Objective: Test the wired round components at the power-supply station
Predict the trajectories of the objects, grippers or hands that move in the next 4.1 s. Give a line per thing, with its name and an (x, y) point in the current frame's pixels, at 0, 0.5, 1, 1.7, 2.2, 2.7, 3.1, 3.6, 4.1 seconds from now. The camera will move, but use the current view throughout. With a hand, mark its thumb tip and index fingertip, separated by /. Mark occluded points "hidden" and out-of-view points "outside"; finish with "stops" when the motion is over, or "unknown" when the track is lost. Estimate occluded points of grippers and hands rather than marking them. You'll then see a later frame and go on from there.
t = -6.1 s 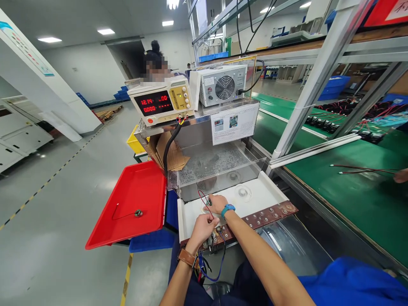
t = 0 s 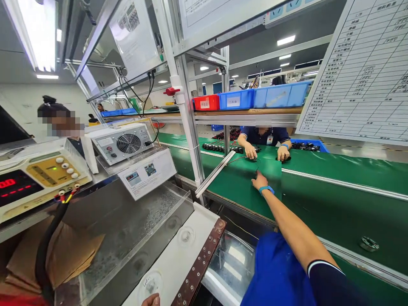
round component with red and black wires: (369, 244) (336, 228) (300, 210) (137, 294) outside outside (136, 301) (139, 298) (138, 304)
right hand: (254, 180)/(256, 173) (313, 210)/(324, 210) (286, 210)/(287, 201) (141, 301)/(142, 287) outside/(150, 282) unknown

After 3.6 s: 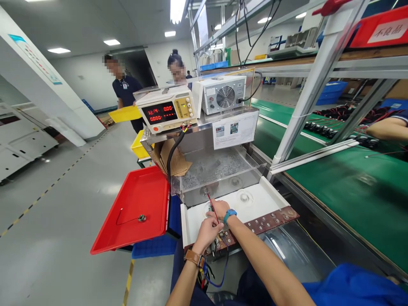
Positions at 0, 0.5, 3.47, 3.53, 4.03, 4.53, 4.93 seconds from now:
round component with red and black wires: (212, 208) (212, 210) outside stops
round component with red and black wires: hidden hidden outside (358, 225) (209, 203) (210, 208) (210, 209)
left hand: (223, 224)/(218, 228) (222, 225)/(217, 228) (237, 218)/(234, 209) (242, 222)/(237, 206) (210, 253)/(220, 257) (227, 255)/(236, 264) (206, 216)/(212, 220)
right hand: (208, 213)/(212, 205) (208, 214)/(211, 206) (404, 242)/(405, 230) (339, 225)/(339, 215) (207, 206)/(211, 202) (203, 211)/(214, 205) (209, 214)/(211, 207)

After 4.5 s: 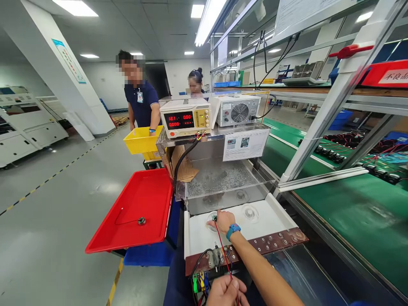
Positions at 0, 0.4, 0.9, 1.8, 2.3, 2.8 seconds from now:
left hand: (234, 270)/(241, 283) (215, 225)/(218, 231) (226, 229)/(226, 230) (226, 237)/(227, 242) (224, 239)/(227, 242) (222, 240)/(225, 241)

